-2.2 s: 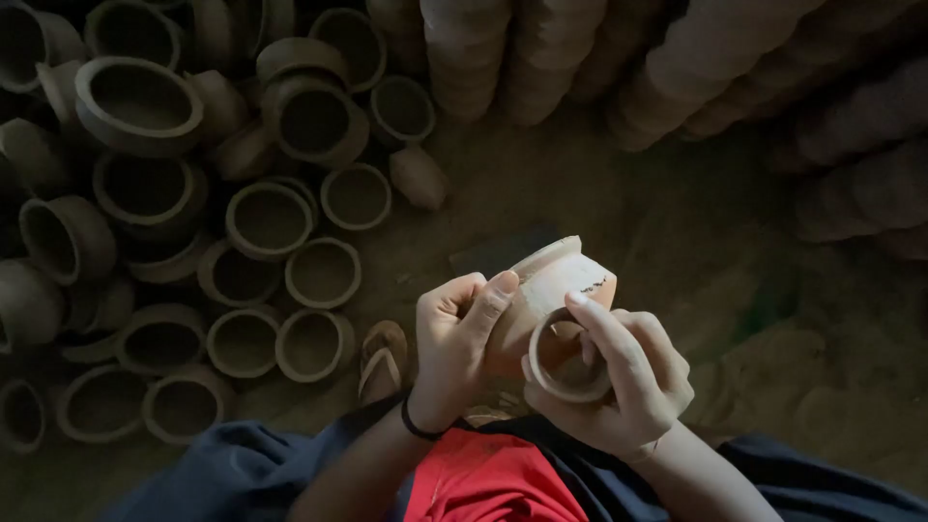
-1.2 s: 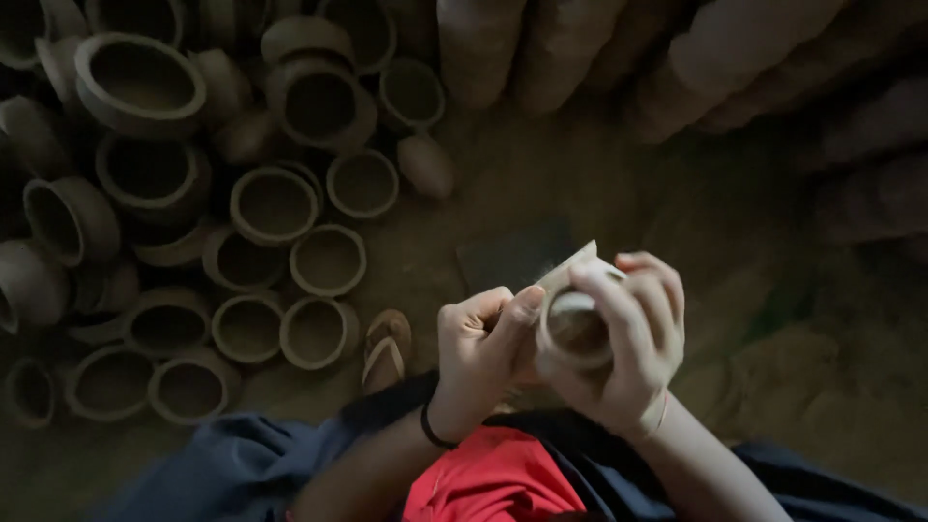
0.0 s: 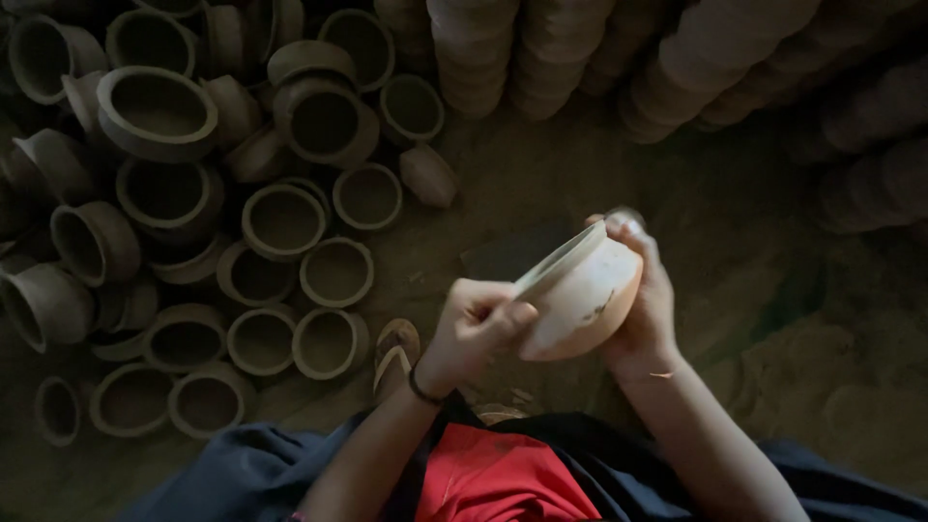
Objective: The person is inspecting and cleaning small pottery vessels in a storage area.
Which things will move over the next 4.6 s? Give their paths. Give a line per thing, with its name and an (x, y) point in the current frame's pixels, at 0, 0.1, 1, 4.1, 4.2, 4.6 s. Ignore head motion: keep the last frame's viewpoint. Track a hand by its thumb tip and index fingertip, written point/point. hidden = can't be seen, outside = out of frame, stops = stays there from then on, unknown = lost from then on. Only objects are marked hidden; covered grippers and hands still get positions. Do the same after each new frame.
small clay pot: (577, 293) (584, 294) (571, 297) (593, 297) (577, 328) (562, 293)
ring-shaped scraping tool: (624, 225) (640, 214) (611, 334) hidden (598, 331) (587, 336)
left hand: (528, 308)/(530, 328) (545, 309)/(560, 317) (515, 295)/(552, 319) (573, 330)/(580, 297) (551, 328)/(567, 301) (538, 293)/(546, 325)
right hand: (624, 226)/(608, 225) (655, 214)/(633, 194) (544, 330)/(621, 274) unknown

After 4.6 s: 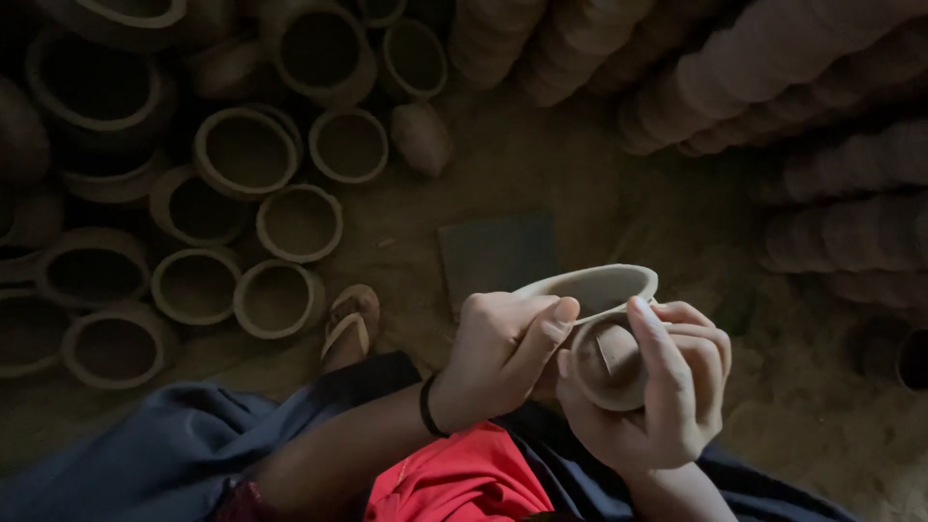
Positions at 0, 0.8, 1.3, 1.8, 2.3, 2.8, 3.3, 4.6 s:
small clay pot: (592, 312) (572, 302) (578, 293) (570, 299) (581, 320) (570, 309) (577, 313) (523, 263)
ring-shaped scraping tool: (612, 361) (603, 348) (613, 375) (610, 354) (617, 385) (601, 373) (595, 369) (690, 311)
left hand: (570, 307)/(561, 340) (571, 301)/(545, 334) (561, 281)/(529, 314) (573, 308)/(553, 333) (536, 271)/(522, 323) (511, 257)/(526, 310) (512, 257)/(543, 295) (448, 243)/(489, 227)
right hand: (572, 341)/(637, 305) (572, 342)/(613, 297) (571, 365)/(624, 323) (570, 351)/(613, 300) (569, 370)/(632, 330) (567, 360)/(612, 319) (554, 353)/(614, 327) (706, 339)/(687, 270)

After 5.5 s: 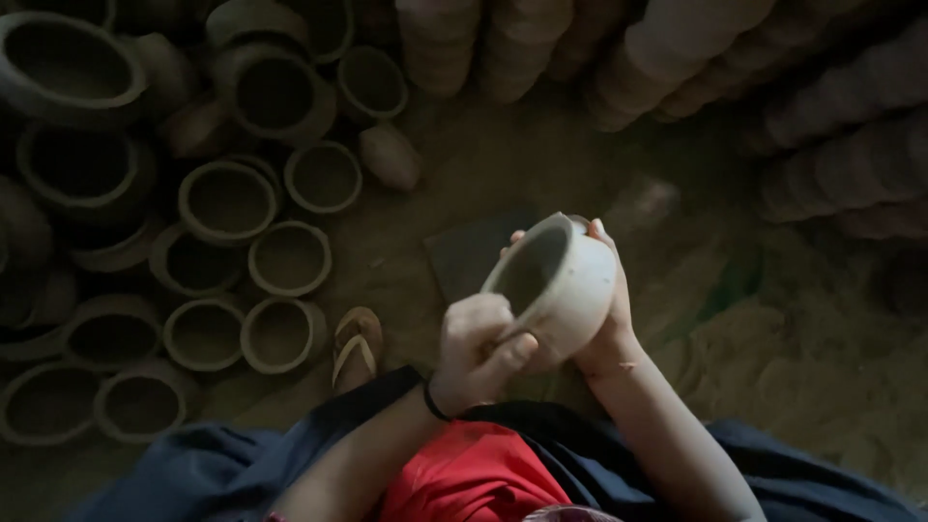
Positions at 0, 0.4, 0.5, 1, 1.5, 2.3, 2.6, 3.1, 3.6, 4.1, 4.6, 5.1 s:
small clay pot: (554, 290) (520, 273) (516, 276) (547, 287) (542, 300) (539, 300) (548, 288) (565, 288) (568, 291) (566, 289) (516, 277) (517, 279)
ring-shaped scraping tool: (576, 226) (540, 324) (513, 347) (529, 329) (546, 310) (582, 307) (550, 371) (584, 220) (596, 223) (608, 226) (559, 330) (553, 313)
left hand: (533, 340)/(507, 342) (467, 258)/(522, 260) (446, 253)/(510, 248) (469, 281)/(542, 271) (514, 278)/(564, 304) (500, 263)/(563, 276) (495, 265)/(563, 296) (507, 282)/(538, 324) (540, 292)/(549, 310) (555, 318)/(566, 321) (506, 289)/(529, 318) (486, 279)/(553, 278)
right hand: (603, 217)/(540, 227) (532, 304)/(546, 268) (486, 347)/(508, 302) (603, 219)/(550, 228) (507, 327)/(537, 261) (542, 338)/(563, 256) (533, 403)/(535, 316) (612, 217)/(562, 234) (612, 223)/(572, 238) (641, 220)/(585, 217) (531, 334)/(561, 274) (522, 319)/(537, 268)

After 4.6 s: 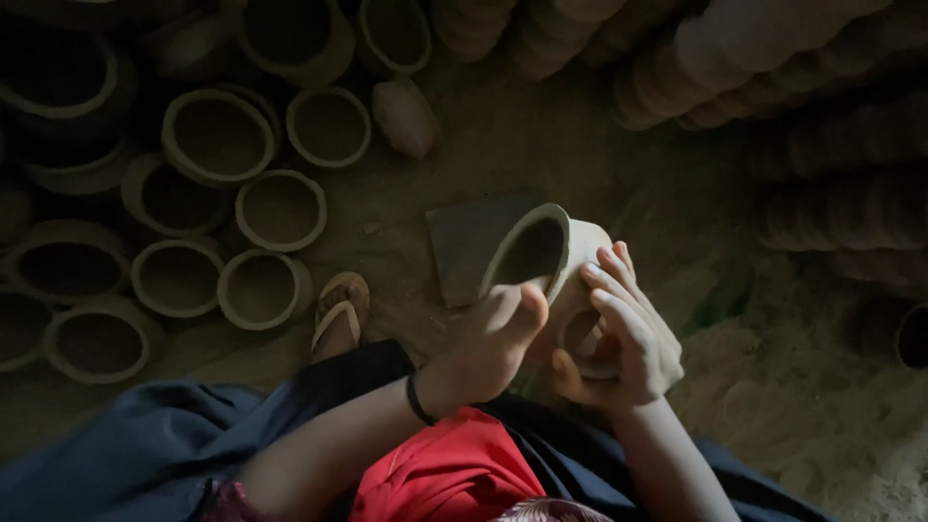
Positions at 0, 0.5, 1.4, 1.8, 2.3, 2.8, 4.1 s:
small clay pot: (548, 278) (547, 281) (575, 295) (569, 299) (564, 308) (566, 323) (542, 290)
ring-shaped scraping tool: (593, 342) (586, 323) hidden hidden (595, 339) (632, 308) (557, 349)
left hand: (536, 289)/(547, 320) (517, 276)/(579, 283) (554, 261)/(594, 283) (573, 293)/(587, 321) (511, 259)/(609, 291) (569, 349)/(571, 346) (497, 260)/(565, 262)
right hand: (561, 343)/(603, 284) (549, 323)/(576, 273) (594, 252)/(557, 248) (630, 244)/(576, 239) (534, 338)/(567, 286) (575, 308)/(586, 262) (522, 334)/(579, 286)

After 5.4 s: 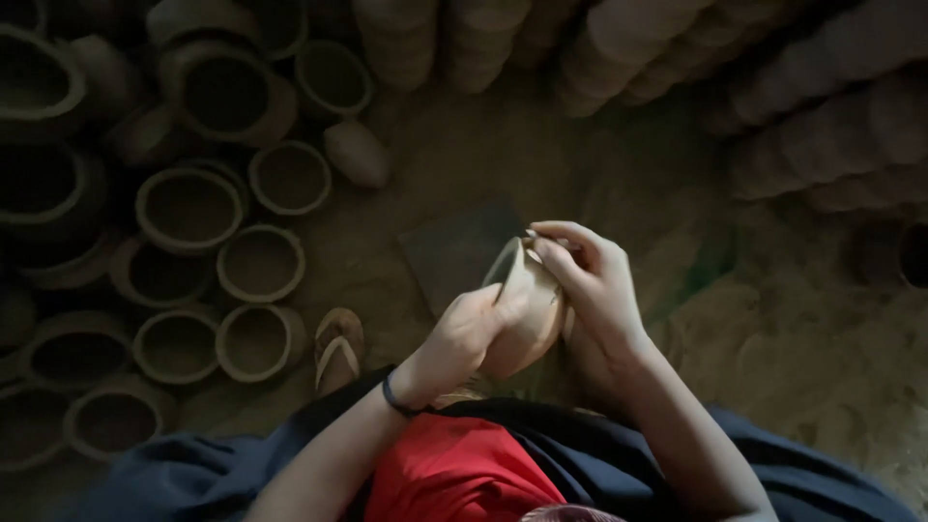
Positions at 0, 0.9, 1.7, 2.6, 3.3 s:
small clay pot: (523, 307) (553, 315) (547, 321) (545, 309) (494, 310)
ring-shaped scraping tool: (557, 255) (570, 245) (555, 349) (639, 266) (542, 351)
left hand: (515, 295)/(544, 309) (561, 357)/(558, 364) (519, 312)/(553, 353) (544, 348)/(561, 339) (458, 288)/(511, 269)
right hand: (540, 249)/(529, 234) (587, 251)/(558, 249) (521, 361)/(538, 298) (621, 264)/(608, 229) (505, 365)/(545, 307)

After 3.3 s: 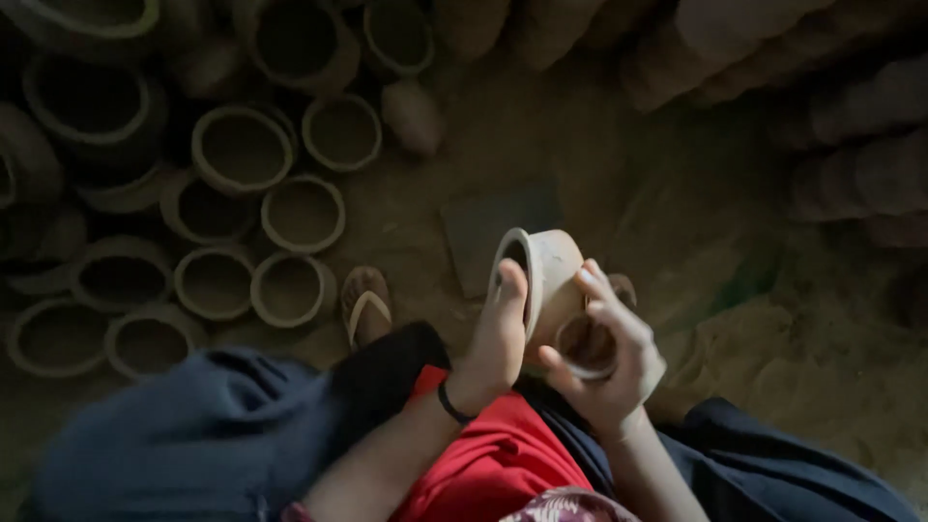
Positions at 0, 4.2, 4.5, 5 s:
small clay pot: (538, 294) (565, 330) (565, 340) (547, 335)
ring-shaped scraping tool: (589, 344) hidden (628, 333) (552, 341)
left hand: (501, 266)/(555, 254) (550, 326)/(556, 325) (532, 345)/(559, 342) (521, 327)/(538, 340)
right hand: (546, 352)/(599, 298) (623, 325)/(612, 290) (625, 344)/(647, 284) (529, 347)/(553, 297)

